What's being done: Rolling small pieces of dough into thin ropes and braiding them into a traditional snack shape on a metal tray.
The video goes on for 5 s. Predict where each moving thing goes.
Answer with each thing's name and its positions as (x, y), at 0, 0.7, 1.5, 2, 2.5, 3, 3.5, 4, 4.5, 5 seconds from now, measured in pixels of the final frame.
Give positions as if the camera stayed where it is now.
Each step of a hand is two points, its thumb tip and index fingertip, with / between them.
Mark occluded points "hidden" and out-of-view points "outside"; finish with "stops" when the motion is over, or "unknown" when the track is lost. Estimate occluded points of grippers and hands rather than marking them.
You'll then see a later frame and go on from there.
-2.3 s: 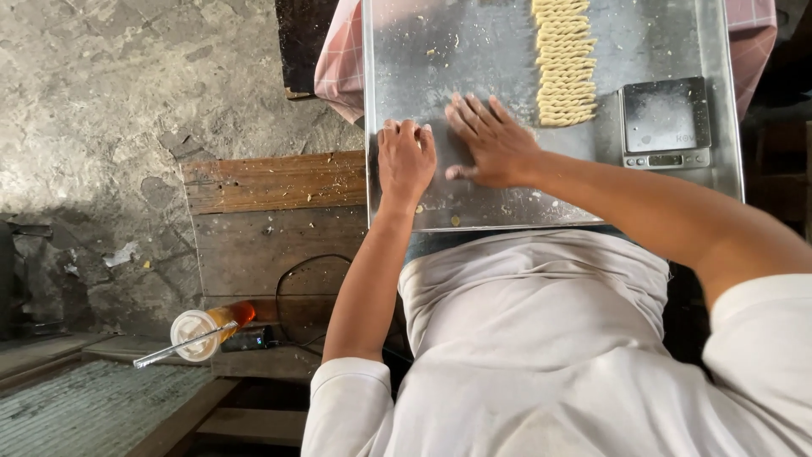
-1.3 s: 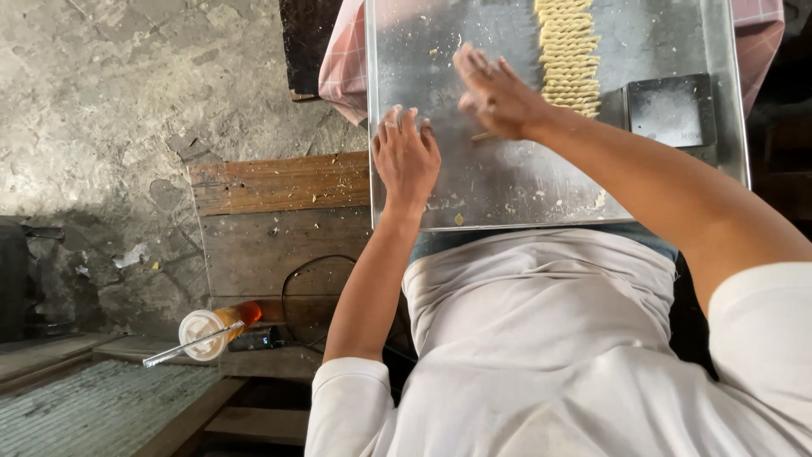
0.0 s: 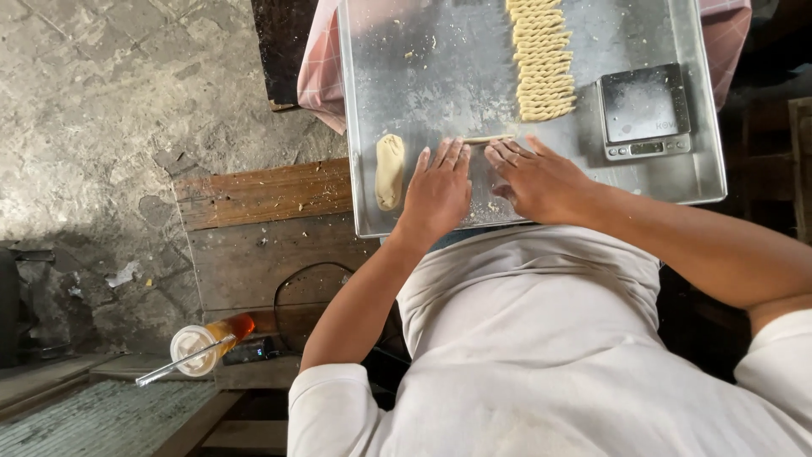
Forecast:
thin dough rope: (486, 138) hidden hidden hidden hidden (493, 166) (495, 166) stops
left hand: (466, 182)/(466, 148) (478, 170)/(475, 135) (484, 200)/(478, 168) (488, 193)/(480, 159) (493, 191)/(483, 157) (474, 201)/(474, 146) (477, 198)/(473, 142) (487, 190)/(485, 160) (496, 194)/(486, 169) (499, 198)/(485, 174)
right hand: (492, 192)/(488, 153) (501, 167)/(490, 130) (495, 196)/(491, 169) (496, 191)/(494, 160) (499, 189)/(499, 156) (507, 189)/(501, 151) (488, 189)/(486, 156) (493, 190)/(494, 157) (500, 194)/(502, 160) (507, 201)/(511, 169)

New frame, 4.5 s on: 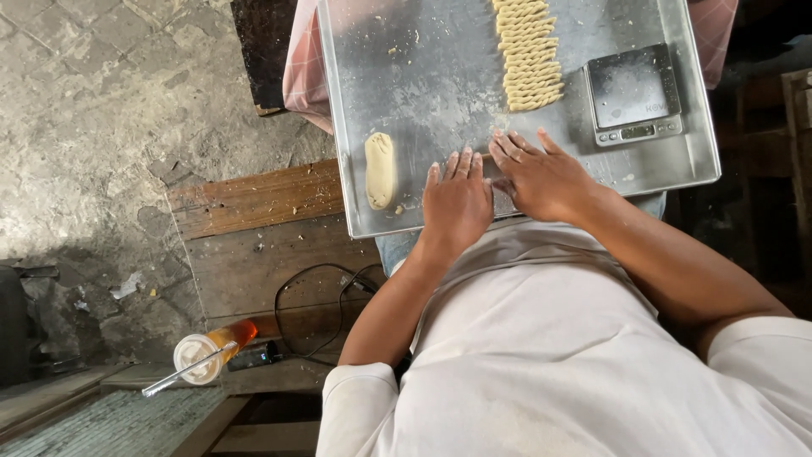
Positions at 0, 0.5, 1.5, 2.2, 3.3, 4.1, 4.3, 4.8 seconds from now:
left hand: (487, 183)/(476, 158) (490, 187)/(476, 164) (482, 189)/(471, 154) (475, 178)/(464, 145) (482, 185)/(477, 154) (485, 179)/(479, 148) (489, 185)/(479, 157) (489, 184)/(480, 158)
right hand: (492, 183)/(492, 148) (499, 189)/(502, 157) (495, 190)/(494, 154) (495, 176)/(501, 139) (485, 184)/(486, 152) (489, 177)/(494, 145) (501, 188)/(502, 155) (507, 187)/(512, 153)

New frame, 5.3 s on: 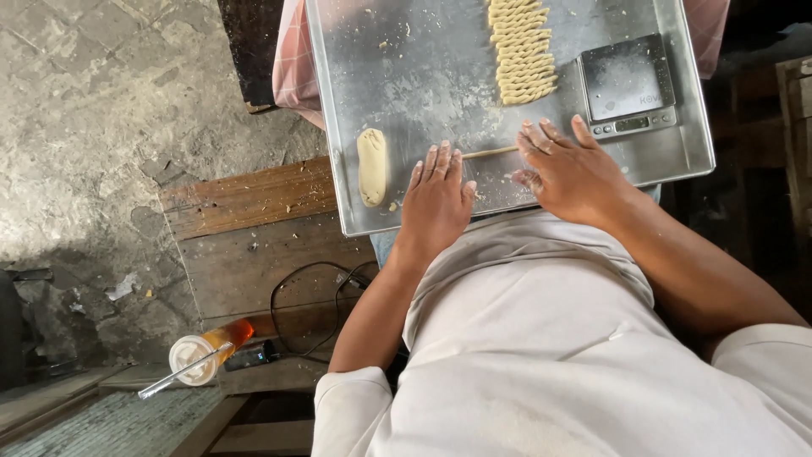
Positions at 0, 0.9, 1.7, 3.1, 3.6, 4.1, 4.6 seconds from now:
left hand: (470, 183)/(457, 156) (478, 186)/(468, 152) (474, 180)/(465, 148) (493, 181)/(477, 156) (486, 180)/(470, 153) (454, 179)/(445, 149) (446, 170)/(445, 165)
right hand: (513, 171)/(515, 138) (504, 181)/(513, 145) (512, 178)/(522, 141) (501, 186)/(509, 149) (508, 179)/(517, 142) (543, 175)/(540, 143) (544, 152)/(543, 150)

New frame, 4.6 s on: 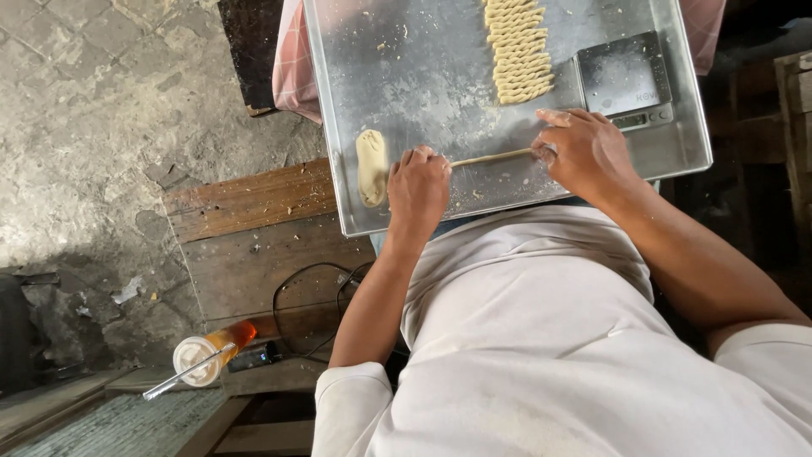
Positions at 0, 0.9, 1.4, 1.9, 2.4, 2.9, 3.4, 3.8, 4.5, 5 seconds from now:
thin dough rope: (492, 157) (492, 161) (508, 165) (507, 164) (504, 175) (508, 176) (506, 175) (503, 171) (497, 164) (497, 165)
left hand: (445, 171)/(444, 166) (486, 169)/(492, 144) (495, 162)/(497, 157) (488, 163)/(486, 163) (495, 181)/(487, 179) (487, 172)/(487, 176) (490, 174)/(486, 177) (486, 177)/(487, 180) (480, 163)/(479, 164) (480, 164)/(478, 167)
right hand: (542, 152)/(541, 150) (502, 184)/(504, 166) (536, 169)/(527, 164) (531, 165)/(528, 163) (529, 162)/(540, 178) (540, 185)/(530, 166) (535, 174)/(528, 173) (529, 171)/(525, 166) (526, 170)/(520, 167) (528, 164)/(522, 162)

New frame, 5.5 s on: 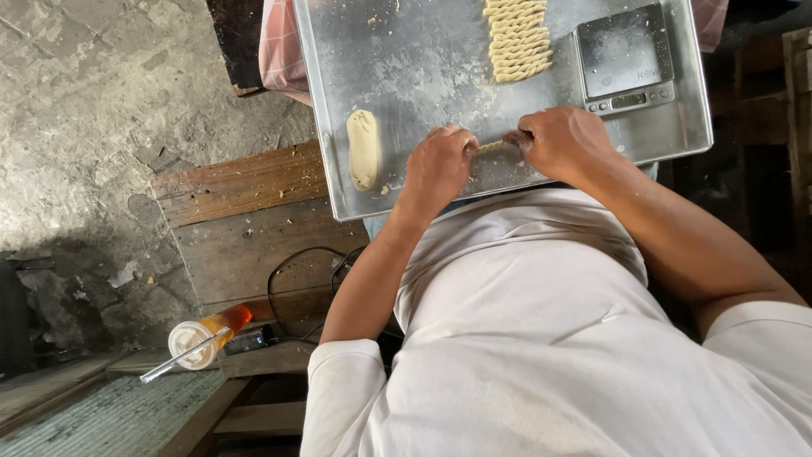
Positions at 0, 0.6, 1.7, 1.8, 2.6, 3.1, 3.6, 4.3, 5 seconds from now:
large oblong dough lump: (363, 150) (363, 150) (363, 150) (363, 150) (363, 150) (363, 150) (363, 150) (363, 150) (381, 151)
thin dough rope: (491, 146) (491, 146) outside outside outside outside stops
left hand: (471, 149)/(473, 152) (473, 154)/(471, 148) outside outside outside (409, 32)/(397, 6) (412, 150)/(371, 104) (383, 145)/(357, 114) (397, 156)/(383, 138)
right hand: (519, 137)/(532, 149) (512, 134)/(518, 129) outside outside outside (494, 8)/(506, 27) (460, 2)/outside (449, 2)/outside (461, 191)/(460, 159)

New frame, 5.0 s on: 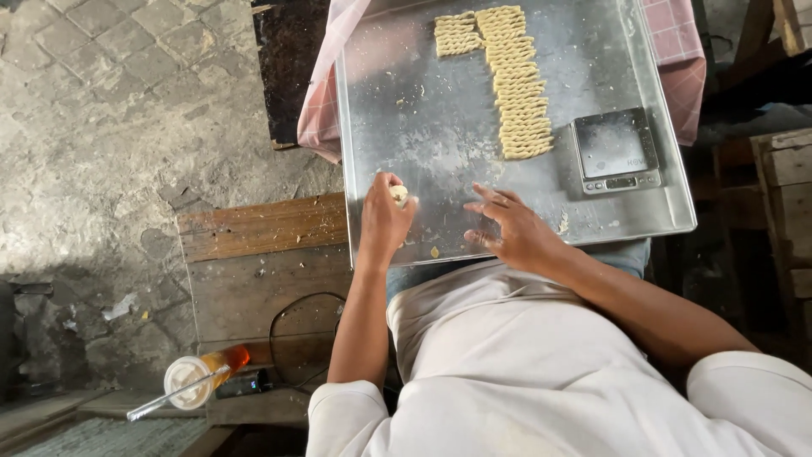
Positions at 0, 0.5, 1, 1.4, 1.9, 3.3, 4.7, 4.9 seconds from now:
large oblong dough lump: (398, 196) (405, 198) (401, 194) (391, 193) (386, 188) (385, 208) stops
small dough piece: hidden hidden hidden (429, 202) (477, 195) (484, 190) (489, 193) (491, 193)
left hand: (410, 203)/(399, 187) (412, 197)/(408, 204) (409, 199)/(406, 201) (421, 185)/(398, 193) (385, 192)/(389, 175) (486, 198)/(477, 186) (482, 193)/(480, 193) (484, 195)/(482, 194)
right hand: (466, 237)/(467, 210) (424, 202)/(419, 187) (407, 199)/(405, 191) (432, 207)/(430, 197) (476, 199)/(471, 190) (486, 195)/(491, 183) (487, 206)/(498, 181) (489, 201)/(499, 182)

